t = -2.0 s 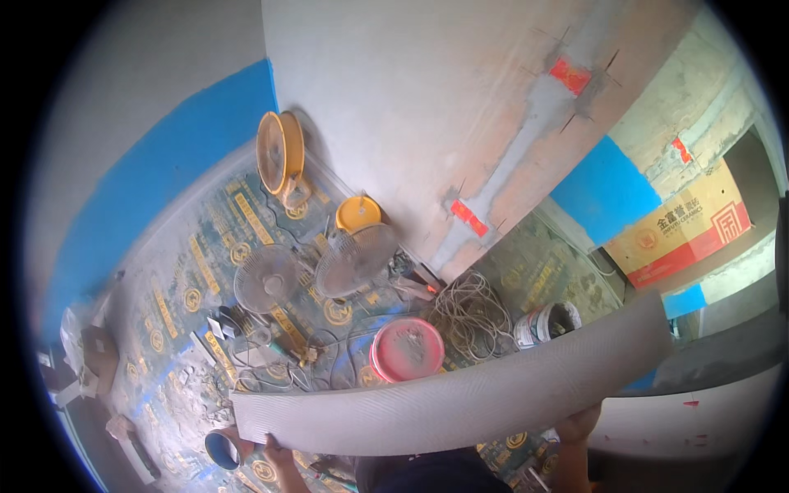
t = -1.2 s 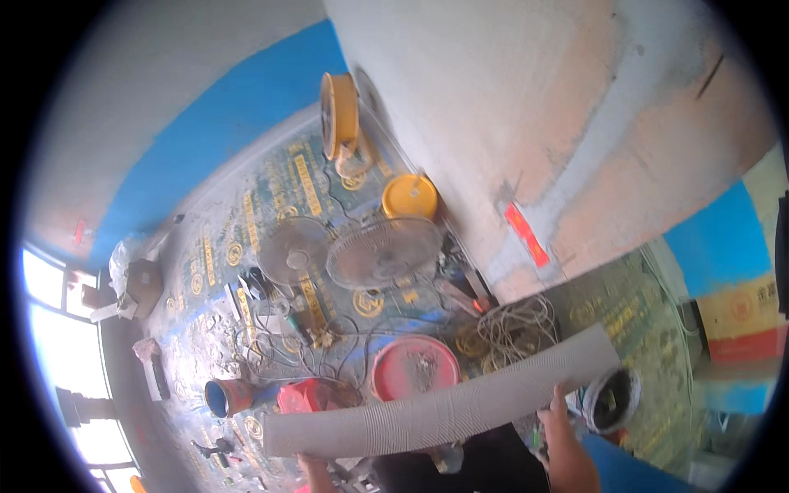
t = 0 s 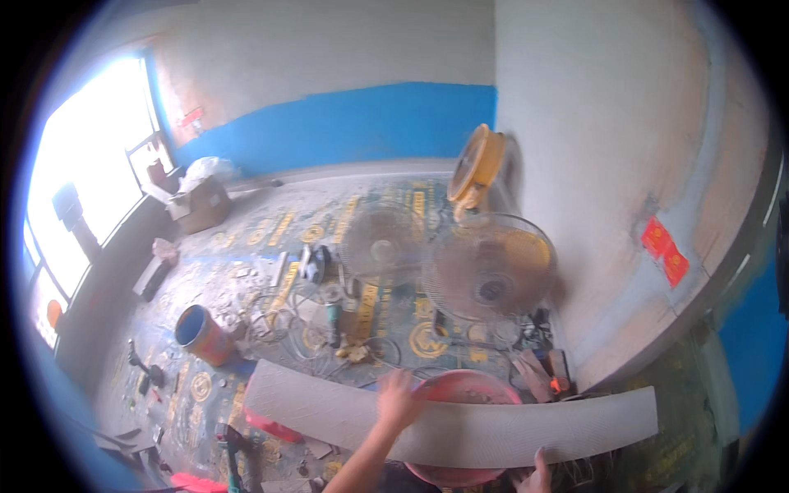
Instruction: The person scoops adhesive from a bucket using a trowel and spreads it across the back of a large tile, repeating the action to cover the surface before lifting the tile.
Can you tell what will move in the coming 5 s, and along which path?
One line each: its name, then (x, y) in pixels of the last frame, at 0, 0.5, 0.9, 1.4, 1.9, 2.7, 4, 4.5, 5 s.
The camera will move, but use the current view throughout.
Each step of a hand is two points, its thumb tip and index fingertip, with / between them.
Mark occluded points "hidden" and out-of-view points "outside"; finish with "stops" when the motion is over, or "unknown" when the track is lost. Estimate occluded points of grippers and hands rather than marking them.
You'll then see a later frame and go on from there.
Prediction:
long grey tile with ribbed back: (438, 434) (416, 421) (382, 413) (363, 435) (465, 413) (512, 400) (494, 407) (499, 410) (482, 419)
left hand: (426, 389)/(412, 378) (435, 383)/(422, 386) (429, 382)/(418, 387) (426, 404)/(414, 406) (411, 379)/(397, 387) (425, 354)/(410, 356) (413, 355)/(398, 352) (420, 360)/(408, 360) (433, 368)/(416, 372)
right hand: (543, 452)/(531, 448) (513, 450)/(520, 453) (499, 443)/(502, 441) (498, 452)/(498, 446) (500, 446)/(496, 441) outside unknown

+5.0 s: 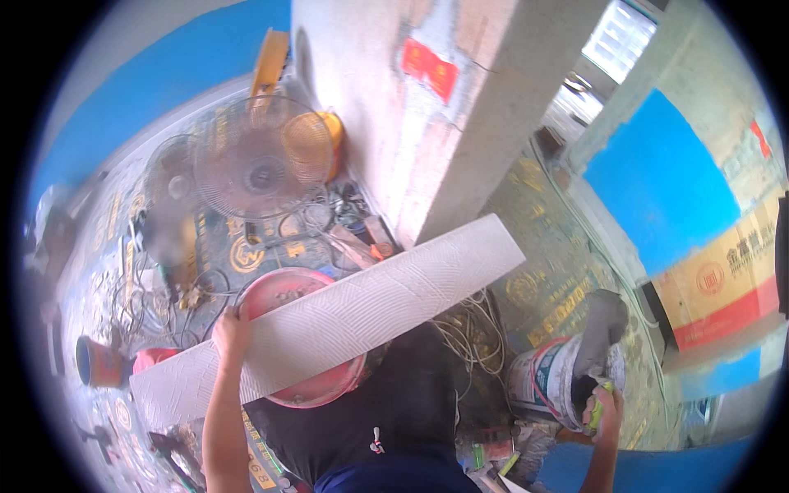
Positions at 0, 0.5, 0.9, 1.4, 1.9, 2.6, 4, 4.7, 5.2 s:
long grey tile with ribbed back: (323, 329) (305, 340) (307, 339) (311, 338) (307, 340) (307, 340) (319, 334) (315, 336) (312, 337)
trowel with green handle: (600, 364) (474, 269) (467, 271) (521, 266) (417, 340) (462, 326) (464, 307) (511, 277) (541, 264)
right hand: (600, 388)/(597, 390) (489, 293)/(494, 281) (487, 294)/(492, 282) (525, 293)/(533, 296) (430, 364)/(441, 371) (473, 360)/(477, 362) (492, 321)/(480, 340) (500, 308)/(516, 309) (545, 269)/(544, 286)

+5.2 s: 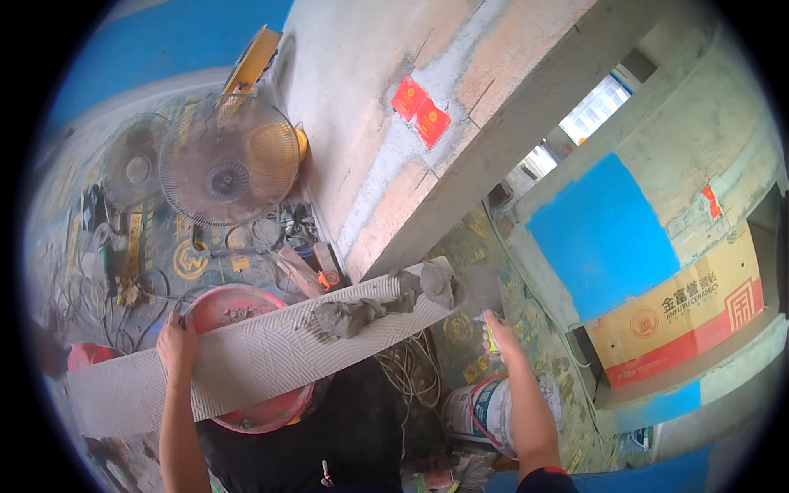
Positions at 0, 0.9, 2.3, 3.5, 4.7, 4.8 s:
long grey tile with ribbed back: (256, 357) (244, 361) (219, 367) (193, 380) (179, 380) (178, 381)
trowel with green handle: (486, 306) (432, 335) (231, 422) (177, 431) (183, 398) (176, 403)
left hand: (187, 316)/(180, 326) (189, 316)/(185, 324) (114, 397)/(109, 388) (117, 419)/(98, 422) (124, 419)/(126, 407) (124, 419)/(126, 407)
right hand: (489, 311)/(486, 326) (463, 379)/(446, 381) (275, 432)/(280, 453) (196, 431)/(210, 449) (199, 413)/(214, 428) (188, 416)/(202, 430)

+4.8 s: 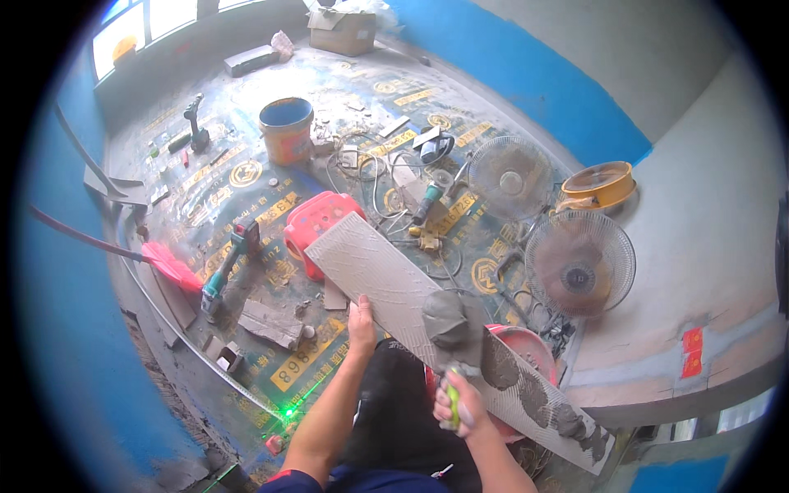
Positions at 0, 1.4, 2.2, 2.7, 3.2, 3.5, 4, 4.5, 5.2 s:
long grey tile with ribbed back: (450, 343) (448, 334) (441, 331) (450, 330) (439, 327) (440, 336) (474, 375) (517, 401) (492, 384)
trowel with green handle: (459, 360) (440, 251) (443, 302) (493, 265) (414, 233) (473, 293) (550, 478) outside outside
left hand: (363, 297)/(367, 291) (365, 296)/(374, 290) (366, 298)/(377, 294) (368, 295)/(377, 292) (366, 293)/(376, 290) (363, 298)/(372, 295) (355, 311)/(364, 306) (442, 366)/(436, 357) (403, 356)/(405, 346)
right hand: (456, 374)/(450, 390) (462, 269)/(455, 284) (474, 307)/(470, 325) (498, 306)/(510, 300) (434, 270)/(437, 258) (481, 337)/(493, 324) outside outside outside

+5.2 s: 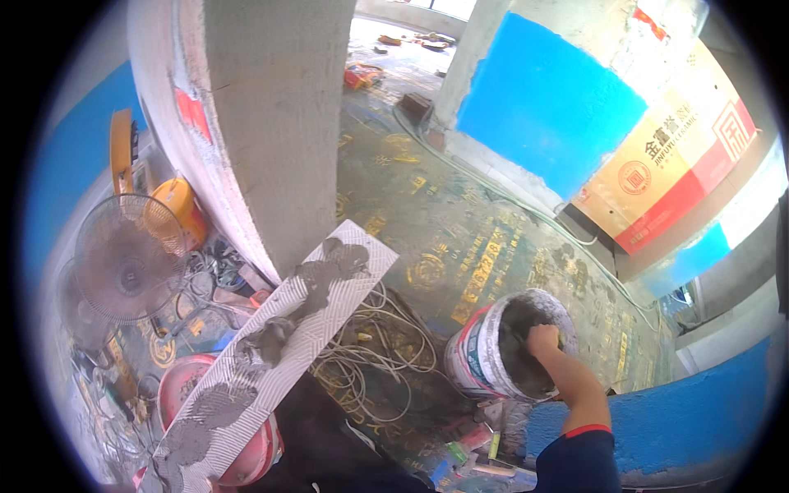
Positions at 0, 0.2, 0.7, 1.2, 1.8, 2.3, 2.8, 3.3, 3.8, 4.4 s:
long grey tile with ribbed back: (256, 366) (254, 369) (259, 358) (244, 387) (220, 424) (224, 423) (260, 366) (260, 357) (261, 365) (261, 364)
trowel with green handle: (538, 328) (525, 333) (521, 342) (552, 326) (274, 355) (296, 308) (565, 290) (551, 355) (555, 368) (548, 360)
left hand: (225, 479)/(218, 472) (215, 484)/(219, 475) (215, 468)/(215, 462) (222, 482)/(221, 477) (226, 475)/(212, 468) (228, 479)/(215, 471) (218, 473)/(217, 467) (213, 463)/(209, 459) (218, 478)/(212, 473) (221, 482)/(215, 477)
right hand: (529, 339)/(535, 338) (522, 341)/(534, 341) (520, 341)/(531, 348) (572, 346)/(576, 342) (309, 381)/(322, 360) (316, 365)/(334, 348) (574, 314)/(586, 315) (565, 356)/(571, 354) (560, 366)/(570, 381) (554, 364)/(564, 362)

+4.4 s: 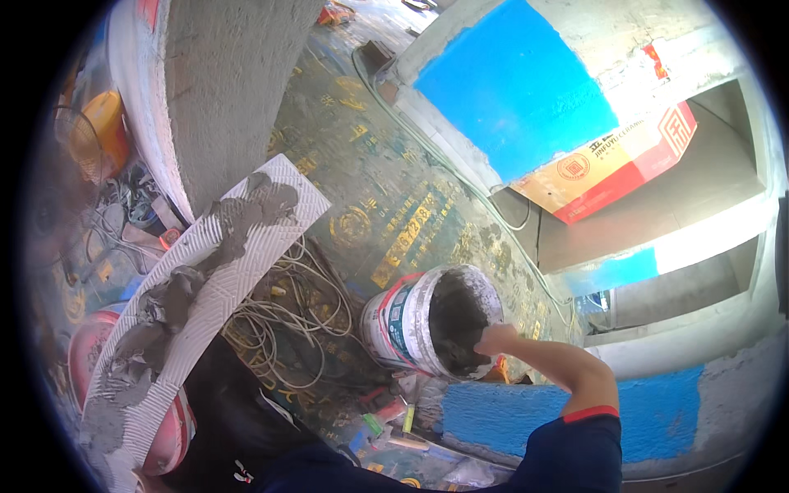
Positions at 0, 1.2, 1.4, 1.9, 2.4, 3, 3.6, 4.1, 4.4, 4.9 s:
long grey tile with ribbed back: (170, 313) (168, 313) (165, 315) (166, 334) (128, 398) (117, 420) (164, 318) (170, 295) (183, 287) (171, 312)
trowel with green handle: (475, 343) (447, 340) (449, 335) (496, 308) (253, 342) (110, 388) (507, 292) (453, 336) (462, 363) (442, 330)
left hand: (140, 459)/(134, 452) (140, 463)/(136, 455) (138, 467)/(138, 457) (139, 463)/(148, 458) (142, 453)/(131, 444) (146, 447)/(131, 437) (134, 446)/(137, 440) (115, 415)/(118, 413) (118, 407)/(122, 408) (129, 442)/(134, 440)
right hand: (481, 348)/(490, 347) (449, 342)/(456, 354) (456, 338)/(459, 351) (509, 330)/(511, 338) (297, 367)/(299, 370) (137, 412)/(142, 391) (502, 325)/(511, 331) (462, 344)/(467, 343) (456, 363)/(453, 364) (436, 317)/(433, 319)

